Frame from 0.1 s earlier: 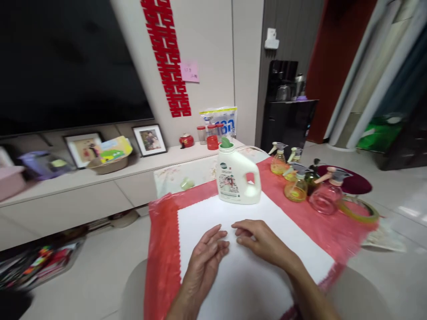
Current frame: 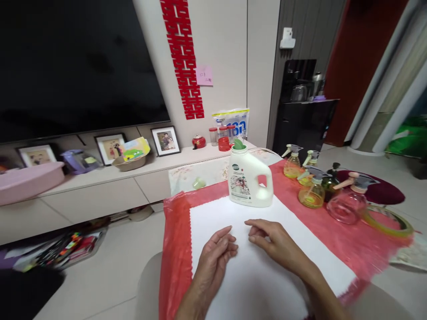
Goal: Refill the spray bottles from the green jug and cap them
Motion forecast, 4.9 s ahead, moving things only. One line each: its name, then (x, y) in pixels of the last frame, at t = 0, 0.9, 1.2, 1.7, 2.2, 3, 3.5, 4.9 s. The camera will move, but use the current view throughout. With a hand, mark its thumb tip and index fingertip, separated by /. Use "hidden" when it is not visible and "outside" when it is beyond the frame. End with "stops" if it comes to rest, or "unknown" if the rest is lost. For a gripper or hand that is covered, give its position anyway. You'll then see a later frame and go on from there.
pale green detergent jug: (248, 179) (248, 179) (248, 179) (248, 179) (248, 179) (248, 179) hidden (240, 214)
left hand: (229, 238)/(231, 229) (228, 242)/(217, 212) (229, 243)/(217, 212) (233, 242)/(220, 213) (234, 242)/(221, 213) (218, 263)/(231, 232) (220, 264)/(227, 248) (227, 265)/(216, 237)
right hand: (251, 236)/(243, 223) (262, 231)/(263, 207) (266, 231)/(265, 206) (266, 231)/(267, 205) (265, 231)/(266, 205) (261, 224)/(259, 205) unknown

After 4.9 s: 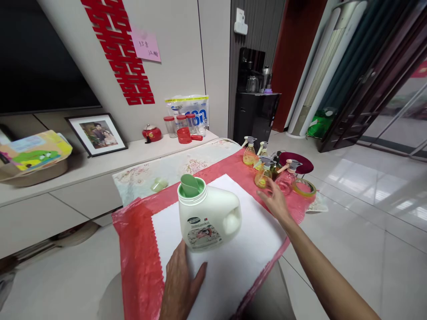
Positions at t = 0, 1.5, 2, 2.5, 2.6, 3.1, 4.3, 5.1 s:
yellow translucent bottle: (262, 179) (260, 237) (232, 301) (218, 298) (215, 302) (237, 271) (216, 175) (211, 174)
grey and green spray head: (266, 163) (276, 195) (206, 287) (182, 276) (173, 274) outside (146, 209) (147, 208)
left hand: (199, 260)/(185, 239) (187, 280)/(196, 262) (219, 305)/(227, 265) (219, 308)/(214, 259) (209, 295)/(207, 247) (10, 260)/(31, 242) (160, 207)/(154, 205) (161, 206)/(155, 204)
right hand: (256, 190)/(264, 177) (269, 256)/(252, 214) unknown

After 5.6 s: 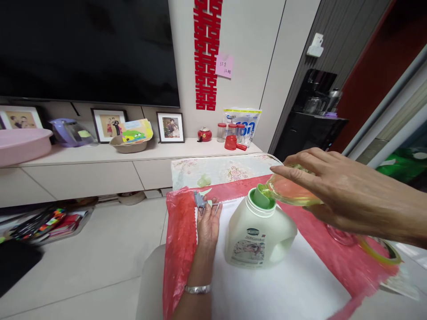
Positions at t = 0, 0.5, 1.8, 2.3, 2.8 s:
yellow translucent bottle: (292, 188) (292, 184) (292, 187) (326, 234) (296, 276)
grey and green spray head: (202, 200) (200, 200) (194, 201) (181, 197) (168, 227)
left hand: (209, 202)/(205, 198) (208, 203)/(204, 198) (199, 207)/(199, 197) (184, 202)/(187, 193) (171, 241)/(178, 223)
right hand: (309, 192)/(274, 172) (312, 182)/(273, 173) (307, 188)/(274, 178) (320, 247)/(315, 200) (302, 295)/(289, 249)

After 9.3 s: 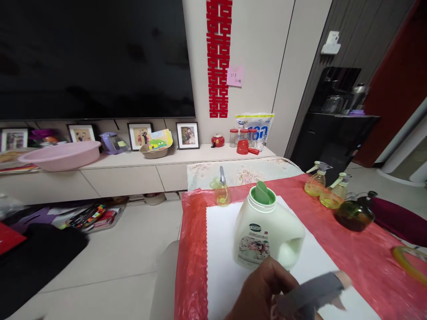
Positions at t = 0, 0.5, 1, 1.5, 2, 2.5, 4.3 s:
pink translucent bottle: hidden hidden (351, 248) (307, 195) (295, 186) (297, 182) (334, 268)
grey and pink spray head: (310, 295) (225, 236) (201, 213) (210, 220) (210, 220) (210, 220) (186, 219)
left hand: outside/(302, 300) (235, 250)/(246, 238) (203, 215)/(209, 213) (212, 225)/(216, 224) (213, 225)/(217, 224) (214, 226)/(216, 224) (190, 222)/(195, 219)

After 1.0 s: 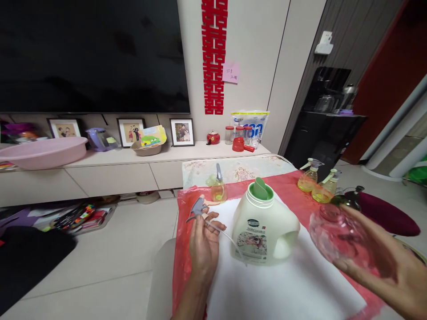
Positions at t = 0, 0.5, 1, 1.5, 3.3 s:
pink translucent bottle: (344, 239) (305, 190) (293, 181) (295, 178) (329, 258)
grey and pink spray head: (199, 210) (207, 217) (208, 217) (208, 217) (183, 216)
left hand: (201, 212)/(207, 210) (210, 222)/(214, 220) (211, 222)/(214, 221) (212, 222)/(214, 220) (188, 219)/(192, 216)
right hand: (338, 257)/(341, 209) (307, 200)/(299, 167) (305, 188)/(285, 168) (306, 180)/(282, 167) (332, 287)/(320, 223)

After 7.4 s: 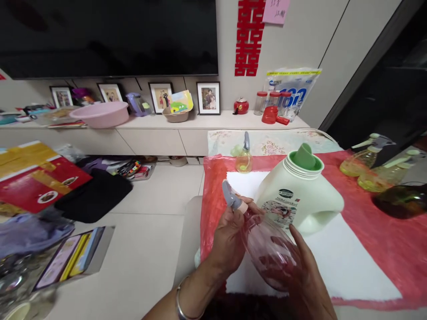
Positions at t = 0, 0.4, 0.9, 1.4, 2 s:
pink translucent bottle: (270, 250) (267, 250) (264, 245) (258, 245) (238, 184)
grey and pink spray head: (232, 196) (233, 194) (232, 192) (223, 193) (212, 150)
left hand: (243, 207)/(250, 202) (243, 202)/(252, 205) (241, 199)/(248, 206) (233, 200)/(242, 204) (229, 161)/(229, 153)
right hand: (294, 257)/(287, 229) (268, 275)/(288, 232) (268, 274)/(279, 236) (268, 268)/(269, 236) unknown

